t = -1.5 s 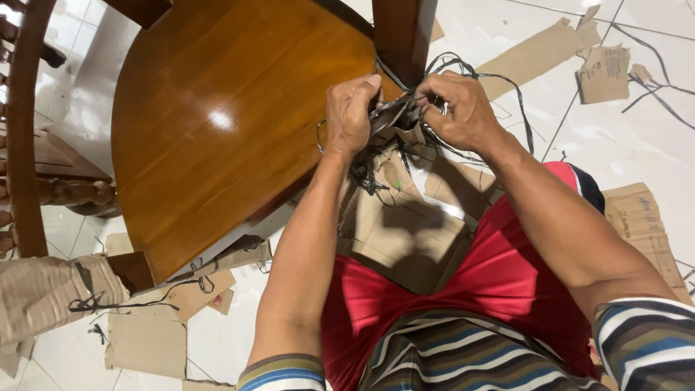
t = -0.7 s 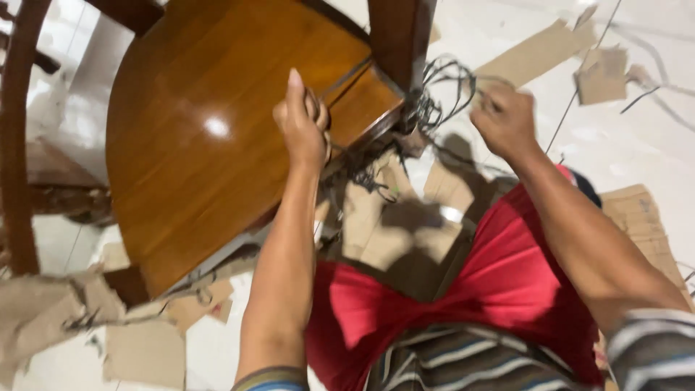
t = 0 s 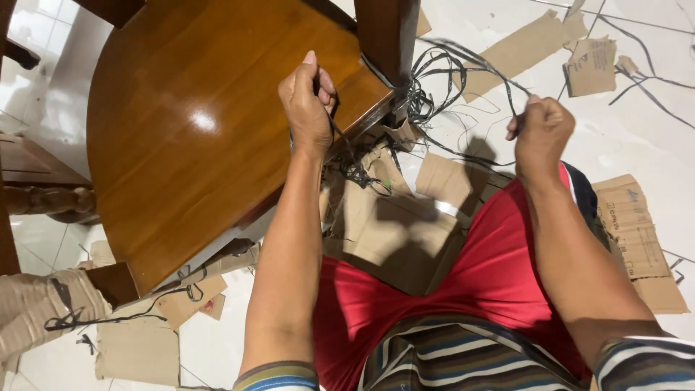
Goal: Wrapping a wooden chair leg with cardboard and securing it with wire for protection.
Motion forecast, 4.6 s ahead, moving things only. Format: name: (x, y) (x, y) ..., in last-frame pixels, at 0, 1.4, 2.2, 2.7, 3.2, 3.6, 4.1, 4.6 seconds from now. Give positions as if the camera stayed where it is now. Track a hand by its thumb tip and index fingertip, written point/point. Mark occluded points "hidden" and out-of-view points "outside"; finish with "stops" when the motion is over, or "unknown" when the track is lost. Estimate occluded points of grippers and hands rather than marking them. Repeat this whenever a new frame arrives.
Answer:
knotted black string: (352, 168) (353, 176) (334, 163) (354, 172) (358, 171) (359, 172) (362, 171) (374, 183)
left hand: (310, 57)/(329, 92) (305, 66)/(334, 95) (284, 63)/(320, 89) (338, 68)/(331, 97) (341, 69)/(325, 96) (341, 69)/(327, 97) (349, 83)/(349, 104) (424, 121)/(386, 74)
right hand: (534, 99)/(527, 122) (549, 112)/(616, 80) (341, 167)/(351, 139) (439, 81)/(450, 53) (421, 62)/(411, 43) (408, 82)/(414, 89) (377, 179)/(382, 132) (406, 203)/(410, 181)

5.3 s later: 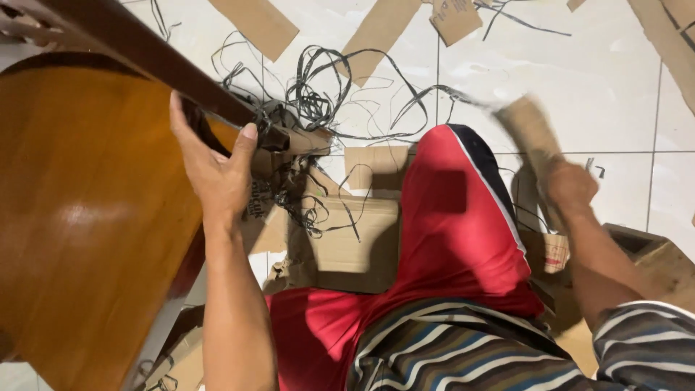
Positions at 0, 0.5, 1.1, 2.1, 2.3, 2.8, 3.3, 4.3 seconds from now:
creased brown cardboard sheet: (538, 147) (537, 19) (279, 204) (18, 80) (77, 45) (84, 54) (90, 34) outside
left hand: (249, 125)/(171, 92) (207, 140)/(191, 114) (250, 216)/(213, 192) (242, 137)/(158, 107) (241, 129)/(216, 116) (224, 125)/(231, 121) (213, 126)/(179, 106) outside
right hand: (552, 176)/(555, 174) (544, 57)/(545, 80) (361, 250)/(351, 219) (82, 30)/outside (72, 34)/outside (113, 77)/outside (183, 92)/(183, 49) (126, 59)/outside

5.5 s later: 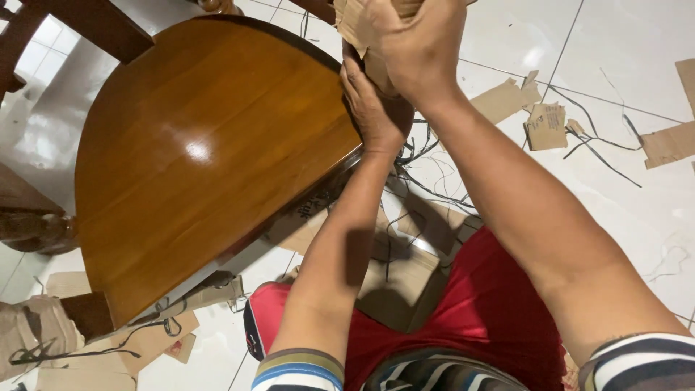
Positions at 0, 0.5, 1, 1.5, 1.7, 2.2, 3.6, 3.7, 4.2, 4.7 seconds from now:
creased brown cardboard sheet: (369, 27) (385, 36) (387, 35) (300, 32) (337, 83) (357, 93) (323, 66) (322, 47) (276, 19) (361, 16)
loose length of black string: (586, 140) (586, 140) (586, 140) (586, 140) (586, 140) (602, 140) (621, 183) (623, 182) (484, 93) hidden
small cardboard scrap: (574, 127) (574, 127) (574, 127) (574, 127) (574, 127) (574, 127) (607, 159) (609, 157) (597, 160) (597, 160)
left hand: (417, 86)/(343, 55) (383, 82)/(354, 55) (382, 86)/(368, 78) (347, 77)/(351, 73) (354, 84)/(351, 86) (363, 106)/(364, 77) (375, 110)/(349, 81) (381, 105)/(360, 78) (374, 103)/(367, 103) (375, 102)/(340, 85)
right hand: (374, 5)/outside (366, 77)/(385, 90) (353, 77)/(359, 78) (331, 69)/(339, 72) (374, 119)/(374, 82) (611, 171)/(617, 163) (613, 209)/(615, 200) (616, 206)/(611, 197) (503, 95)/(495, 100) (389, 71)/(379, 70)

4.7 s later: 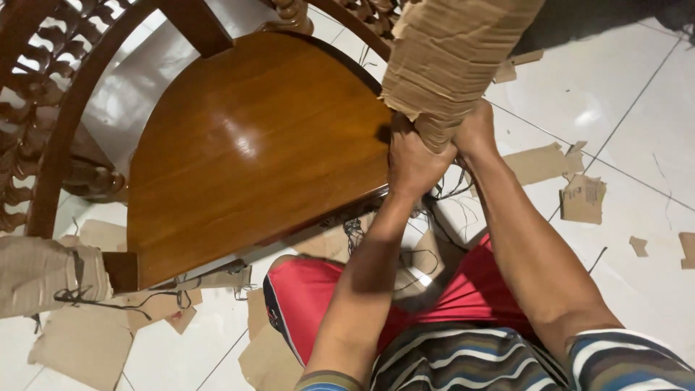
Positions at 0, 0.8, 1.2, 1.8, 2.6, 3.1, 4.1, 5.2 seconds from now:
creased brown cardboard sheet: (456, 60) (478, 50) (478, 52) (466, 53) (469, 61) (461, 62) (458, 60) (456, 65)
loose length of black string: hidden hidden hidden hidden hidden (372, 113) (349, 118) (433, 149)
left hand: (442, 138)/(415, 114) (458, 157)/(418, 93) (457, 153)/(425, 109) (440, 151)/(404, 154) (423, 136)/(401, 148) (415, 144)/(408, 165) (408, 132)/(414, 81) (431, 160)/(445, 172)
right hand: (459, 110)/(449, 107) (469, 127)/(459, 129) (461, 109)/(447, 115) (464, 112)/(448, 120) (478, 115)/(438, 110) (417, 137)/(441, 128) (420, 139)/(431, 138) (445, 156)/(455, 153)

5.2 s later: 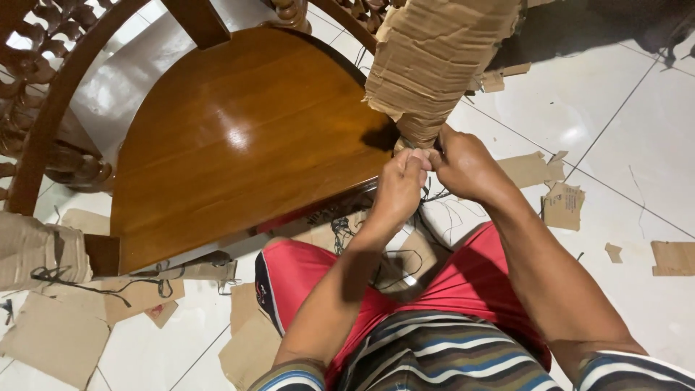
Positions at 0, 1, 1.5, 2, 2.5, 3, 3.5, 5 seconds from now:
creased brown cardboard sheet: (434, 60) (427, 76) stops
loose length of black string: (418, 147) (416, 152) (406, 148) (413, 156) (406, 160) (407, 155) (398, 152) (390, 145)
left hand: (416, 157)/(430, 168) (409, 152)/(421, 170) (415, 162)/(426, 176) (409, 147)/(411, 153) (401, 156)/(401, 166) (402, 157)/(401, 162) (400, 156)/(405, 155) (393, 152)/(398, 148)
right hand: (430, 153)/(439, 150) (437, 164)/(425, 152) (406, 151)/(407, 157) (419, 163)/(415, 168) (412, 172)/(420, 174) (411, 156)/(423, 172) (409, 153)/(417, 158) (405, 151)/(399, 135)

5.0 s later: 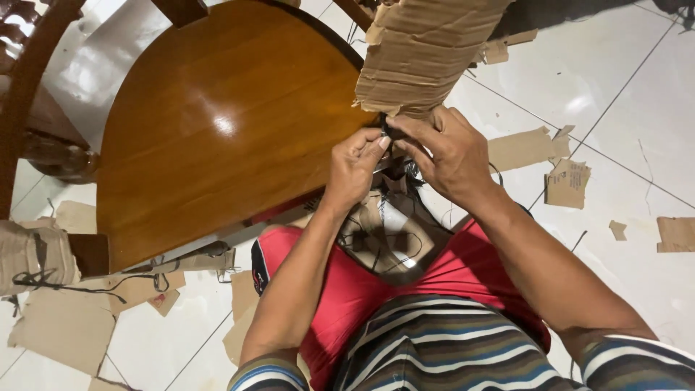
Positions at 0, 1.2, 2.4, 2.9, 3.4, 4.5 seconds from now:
loose length of black string: (387, 130) (408, 140) (403, 147) (399, 150) (398, 148) (393, 141)
left hand: (390, 138)/(395, 133) (379, 134)/(373, 141) (377, 129)/(382, 141) (396, 150)/(398, 149) (412, 162)/(408, 157) (391, 151)/(387, 145)
right hand: (402, 138)/(396, 120) (432, 143)/(436, 139) (433, 149)/(422, 152) (417, 163)/(406, 143) (418, 162)/(402, 149) (423, 153)/(395, 142)

